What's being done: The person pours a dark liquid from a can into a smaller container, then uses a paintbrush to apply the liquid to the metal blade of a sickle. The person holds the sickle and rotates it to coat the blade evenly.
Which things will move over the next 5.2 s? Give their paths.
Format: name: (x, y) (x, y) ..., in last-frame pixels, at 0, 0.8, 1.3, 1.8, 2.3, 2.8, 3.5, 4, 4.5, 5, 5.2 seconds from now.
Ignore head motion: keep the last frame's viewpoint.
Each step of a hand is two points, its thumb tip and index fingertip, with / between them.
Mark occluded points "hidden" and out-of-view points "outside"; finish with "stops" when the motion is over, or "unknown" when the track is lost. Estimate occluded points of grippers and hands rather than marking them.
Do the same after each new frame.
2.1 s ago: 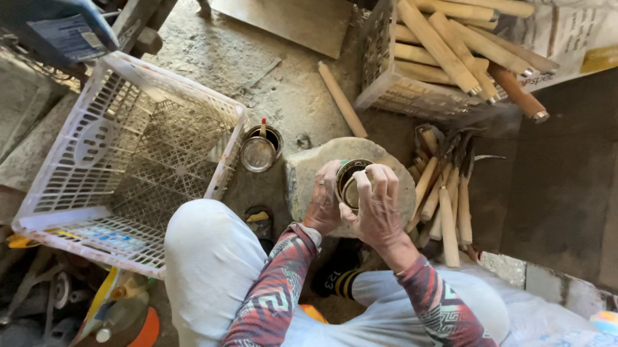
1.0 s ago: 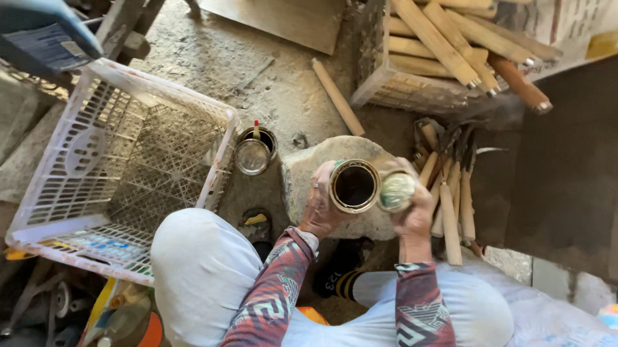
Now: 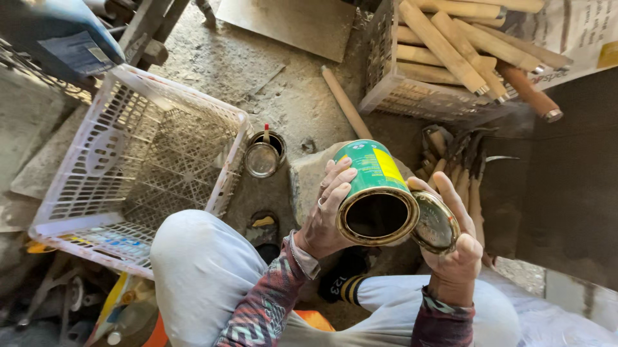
green and yellow lacquer can: (375, 195) (352, 191) (339, 189) stops
round gold can lid: (435, 224) (381, 203) (381, 184) stops
green and yellow lacquer can: (267, 148) (267, 148) (267, 148) (267, 148) (267, 148) (267, 148) (267, 148) (252, 154) (246, 146) (252, 131) (271, 142)
round silver and gold can lid: (261, 160) (261, 160) (258, 172) (257, 159) (255, 163) (290, 199) (325, 226) stops
left hand: (383, 228)/(350, 185) (363, 207)/(335, 165) (267, 189)/(248, 186) (249, 170)/(252, 173) (250, 174)/(254, 175) (280, 204)/(281, 205) (296, 229)/(293, 223) (270, 178)/(237, 166) (271, 163)/(235, 149) (281, 156)/(227, 134) (298, 170)/(253, 131)
right hand: (470, 238)/(437, 173) (396, 197)/(382, 173) (374, 189)/(386, 161) (371, 187)/(374, 162) (408, 197)/(406, 170) (402, 188)/(393, 169) (387, 188)/(378, 165) (367, 144)/(354, 131) (275, 156)/(256, 135) (289, 142)/(262, 120) (308, 152)/(284, 127)

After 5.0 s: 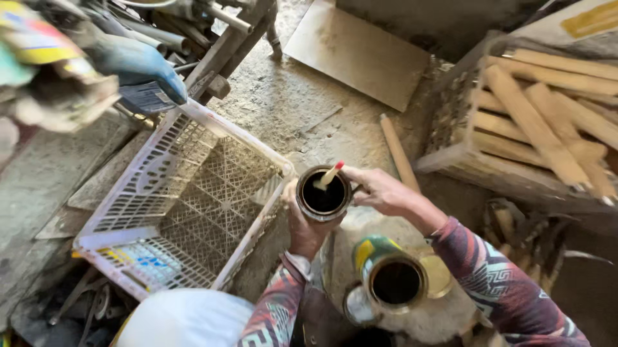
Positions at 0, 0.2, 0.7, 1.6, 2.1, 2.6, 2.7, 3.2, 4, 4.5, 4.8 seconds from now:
green and yellow lacquer can: (323, 193) (350, 244) outside outside outside outside outside outside (455, 332) (465, 325) (472, 328)
red-tipped paintbrush: (328, 176) (328, 176) (378, 246) (463, 286) (448, 265) (431, 260) (428, 259) (415, 254) (410, 254) stops
left hand: (346, 210)/(294, 177) (364, 242)/(324, 191) (394, 316)/(356, 264) (384, 304)/(371, 258) (382, 301)/(389, 257) (375, 295)/(411, 249) (372, 298)/(411, 248) (379, 294)/(426, 249) (379, 275)/(432, 241) (401, 261)/(444, 238) (411, 263)/(450, 242)
right hand: (358, 199)/(333, 168) (381, 230)/(358, 194) (403, 312)/(409, 271) outside/(511, 337) (493, 312)/(487, 297) (482, 315)/(481, 301) (481, 316)/(481, 303) (473, 311)/(474, 300) (471, 315)/(472, 303) stops

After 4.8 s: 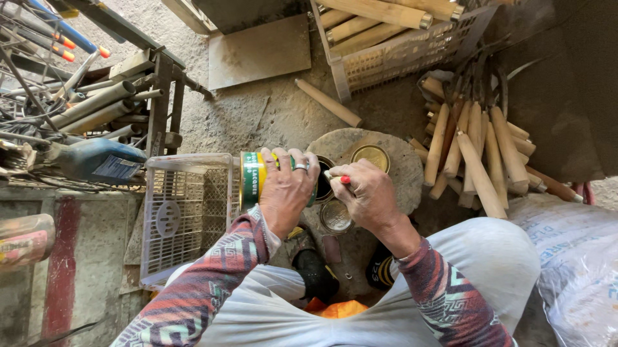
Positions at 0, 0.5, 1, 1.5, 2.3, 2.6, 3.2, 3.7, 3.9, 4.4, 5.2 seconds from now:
green and yellow lacquer can: (277, 178) (276, 167) (275, 166) (276, 166) (274, 174) (278, 172) (268, 176) (256, 203) (266, 199) (273, 196) (275, 197)
red-tipped paintbrush: (336, 177) (337, 177) (335, 177) (334, 177) (334, 180) (336, 176) (336, 177) (320, 188) (310, 197) (306, 187) (308, 190)
left hand: (299, 179)/(306, 148) (303, 170)/(313, 138) (301, 166)/(311, 135) (300, 167)/(311, 134) (297, 174)/(304, 142) (300, 177)/(306, 145) (293, 190)/(295, 148) (283, 217)/(235, 196) (288, 208)/(244, 194) (293, 202)/(258, 197) (295, 207)/(258, 202)
right hand: (332, 182)/(330, 173) (331, 182)/(331, 172) (330, 180)/(329, 171) (329, 181)/(329, 170) (330, 181)/(328, 173) (332, 180)/(330, 173) (332, 179)/(330, 173) (324, 190)/(320, 182) (306, 201)/(302, 194) (311, 195)/(303, 184) (311, 196)/(304, 187)

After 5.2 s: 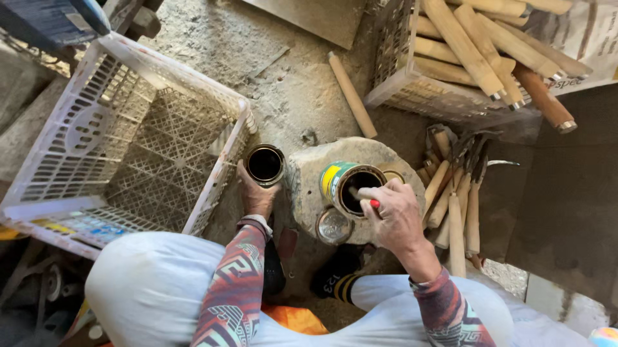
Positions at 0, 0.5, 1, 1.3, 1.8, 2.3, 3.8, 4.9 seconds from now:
green and yellow lacquer can: (265, 165) (276, 169) stops
round silver and gold can lid: (333, 227) (333, 227) (344, 224) (345, 227) (345, 232) (335, 222) (273, 169) (276, 163)
red-tipped paintbrush: (363, 198) (372, 197) (379, 200) (374, 204) (371, 196) (380, 197) stops
left hand: (280, 184)/(239, 160) (287, 202)/(276, 181) (357, 252)/(356, 217) (346, 236)/(343, 205) (353, 244)/(346, 211) (340, 240)/(334, 202) (265, 171)/(255, 175) (292, 186)/(279, 146)
right hand: (363, 205)/(361, 193) (367, 198)/(365, 187) (375, 202)/(371, 189) (364, 207)/(366, 198) (367, 197)/(369, 185) (370, 197)/(371, 183) (376, 196)/(377, 183) (371, 196)/(370, 182)

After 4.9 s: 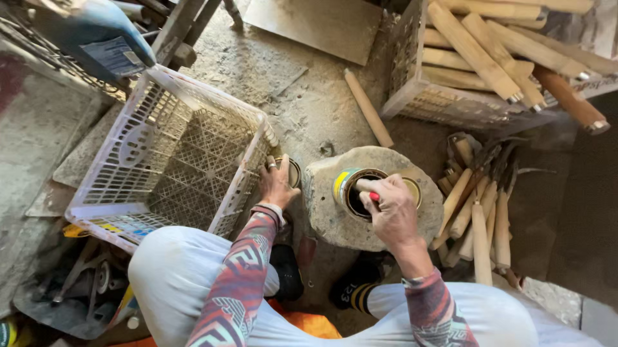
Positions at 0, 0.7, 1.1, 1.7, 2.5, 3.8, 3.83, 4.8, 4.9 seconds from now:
green and yellow lacquer can: (285, 173) (282, 195) (284, 255) outside (178, 289) (167, 297) stops
round silver and gold can lid: (284, 172) (281, 192) (286, 252) outside (176, 292) (165, 297) stops
red-tipped paintbrush: (368, 194) (362, 200) (356, 209) (346, 203) (360, 207) (368, 207) (367, 202) (386, 203) (402, 207)
left hand: (300, 193)/(286, 155) (298, 216)/(285, 167) (308, 276)/(297, 207) outside/(95, 326) (209, 290)/(163, 275) (356, 240)/(357, 177) (358, 238)/(357, 177) (362, 231)/(352, 178) (363, 231)/(349, 177)
right hand: (362, 197)/(360, 184) (359, 205)/(358, 196) (352, 211)/(349, 204) (340, 208)/(340, 198) (349, 203)/(350, 195) (365, 208)/(361, 199) (364, 208)/(360, 198) (397, 206)/(393, 197) (420, 206)/(413, 196)

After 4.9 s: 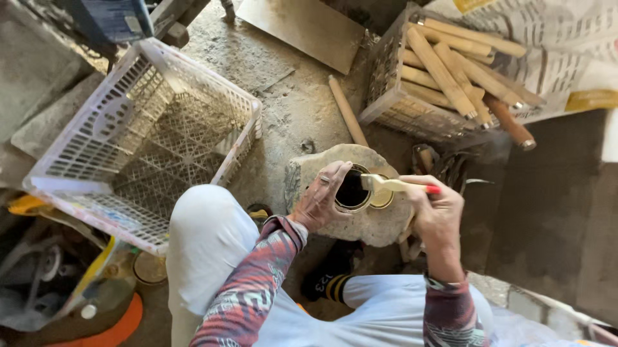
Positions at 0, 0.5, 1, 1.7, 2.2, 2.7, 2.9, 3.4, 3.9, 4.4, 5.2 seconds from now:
red-tipped paintbrush: (395, 185) (422, 183) (398, 191) (402, 201) (383, 196) (360, 189) (354, 187) (357, 184) (360, 192) (352, 198) (356, 185)
right hand: (411, 184)/(405, 176) (457, 184)/(446, 176) (418, 191)/(408, 183) (424, 199)/(416, 196) (392, 198)/(388, 188) (359, 194)/(356, 182) (349, 190)/(346, 179) (355, 190)/(354, 180) (358, 196)/(355, 187) (352, 201)/(348, 192) (353, 190)/(350, 179)

